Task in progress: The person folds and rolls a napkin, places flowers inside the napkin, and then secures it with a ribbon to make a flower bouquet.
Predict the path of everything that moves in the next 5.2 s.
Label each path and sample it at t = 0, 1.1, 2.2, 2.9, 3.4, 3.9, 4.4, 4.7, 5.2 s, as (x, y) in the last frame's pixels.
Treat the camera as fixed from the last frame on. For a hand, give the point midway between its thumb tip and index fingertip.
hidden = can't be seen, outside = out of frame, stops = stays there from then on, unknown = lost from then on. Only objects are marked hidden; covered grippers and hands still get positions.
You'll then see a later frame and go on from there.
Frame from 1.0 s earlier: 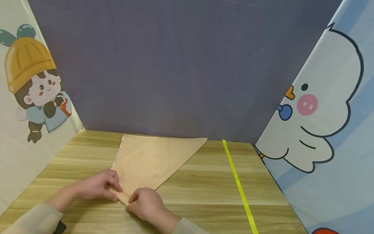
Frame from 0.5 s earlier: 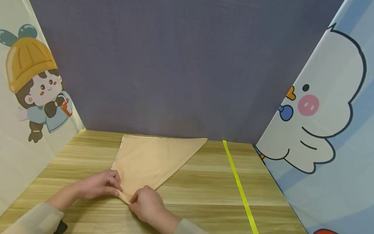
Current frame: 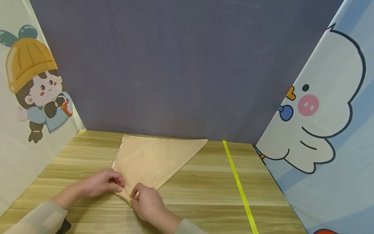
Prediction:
right hand: (131, 203) (130, 210) (136, 203) (135, 205) (133, 206) (134, 202) (138, 199) (136, 203) (136, 204)

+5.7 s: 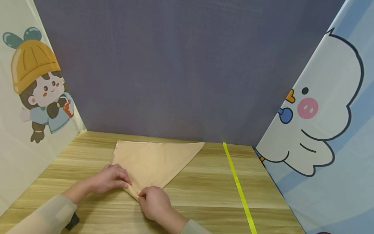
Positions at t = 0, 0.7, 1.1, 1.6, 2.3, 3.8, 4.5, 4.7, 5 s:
right hand: (138, 201) (139, 206) (139, 207) (141, 203) (145, 199) (148, 194) (148, 196) (148, 196) (148, 200)

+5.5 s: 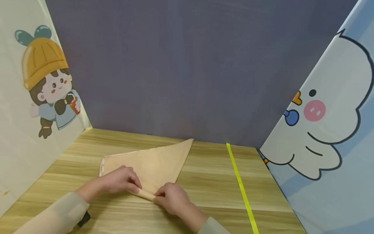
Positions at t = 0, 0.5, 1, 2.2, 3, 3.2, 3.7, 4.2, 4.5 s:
left hand: (140, 192) (141, 190) (142, 191) (145, 189) (144, 197) (146, 198) (150, 195) stops
right hand: (154, 202) (157, 199) (158, 201) (160, 199) (160, 202) (162, 201) (168, 198) stops

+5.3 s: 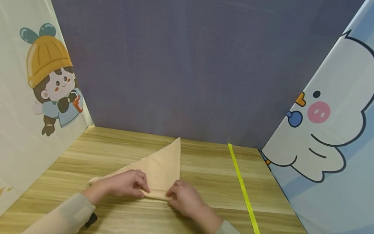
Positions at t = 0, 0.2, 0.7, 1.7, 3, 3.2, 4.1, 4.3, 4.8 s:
left hand: (147, 197) (149, 195) (152, 194) (149, 192) (155, 189) (154, 187) stops
right hand: (169, 202) (171, 200) (174, 196) (174, 195) (178, 192) (179, 189) (176, 190) (174, 194) (176, 191)

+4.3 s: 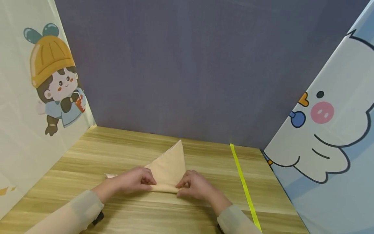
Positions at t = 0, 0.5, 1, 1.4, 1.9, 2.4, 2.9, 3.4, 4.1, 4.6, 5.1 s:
right hand: (177, 194) (178, 191) (179, 187) (178, 186) (177, 191) (176, 194) (178, 190) (180, 187) (179, 189) (180, 186) (181, 185)

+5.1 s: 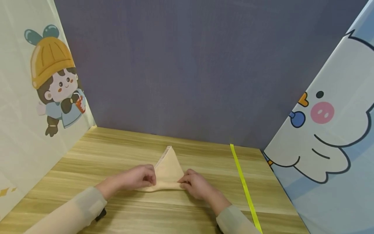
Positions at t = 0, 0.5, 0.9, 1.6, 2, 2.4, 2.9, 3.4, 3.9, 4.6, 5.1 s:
left hand: (154, 187) (154, 192) (156, 188) (157, 185) (157, 186) (158, 187) (158, 192) (160, 188) (160, 185) (162, 190) (162, 188)

